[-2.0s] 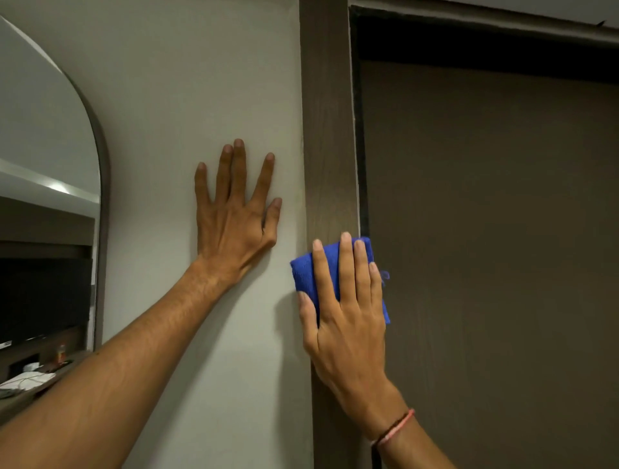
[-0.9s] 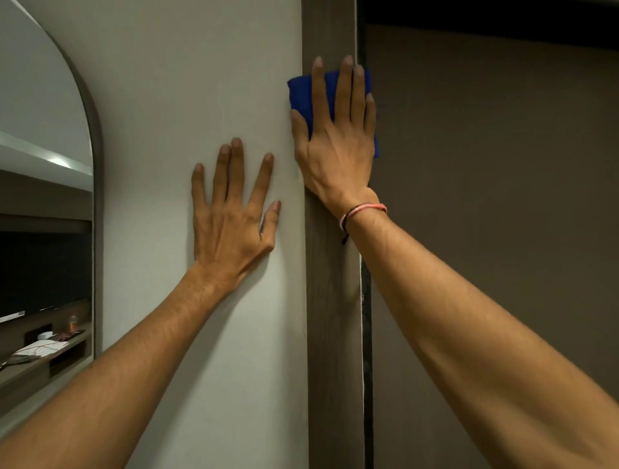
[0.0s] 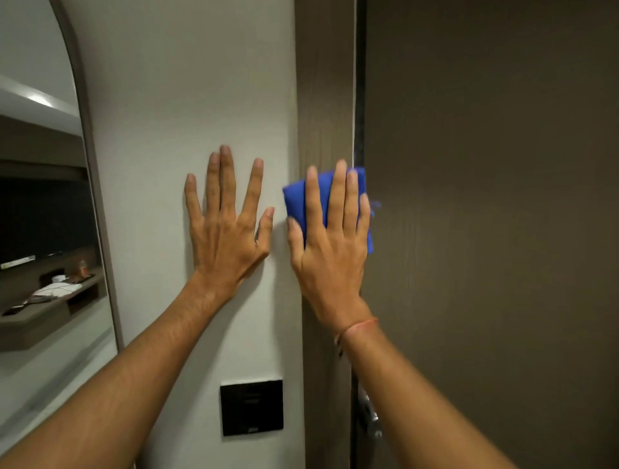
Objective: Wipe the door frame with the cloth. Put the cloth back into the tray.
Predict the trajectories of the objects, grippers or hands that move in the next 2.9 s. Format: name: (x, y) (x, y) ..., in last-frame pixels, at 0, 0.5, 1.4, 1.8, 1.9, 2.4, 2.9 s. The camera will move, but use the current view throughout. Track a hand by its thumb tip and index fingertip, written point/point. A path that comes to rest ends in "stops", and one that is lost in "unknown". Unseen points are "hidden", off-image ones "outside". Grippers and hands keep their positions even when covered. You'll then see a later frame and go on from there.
blue cloth: (328, 211) (328, 168) (325, 312) (469, 334) (586, 367) outside hidden
left hand: (267, 210)/(248, 163) (264, 243)/(247, 198) (299, 299)/(292, 290) (450, 307)/(442, 298) (537, 327)/(527, 322) outside outside
right hand: (296, 228)/(321, 188) (294, 169)/(325, 132) (337, 293)/(351, 275) (493, 322)/(519, 322) (596, 348)/outside outside unknown

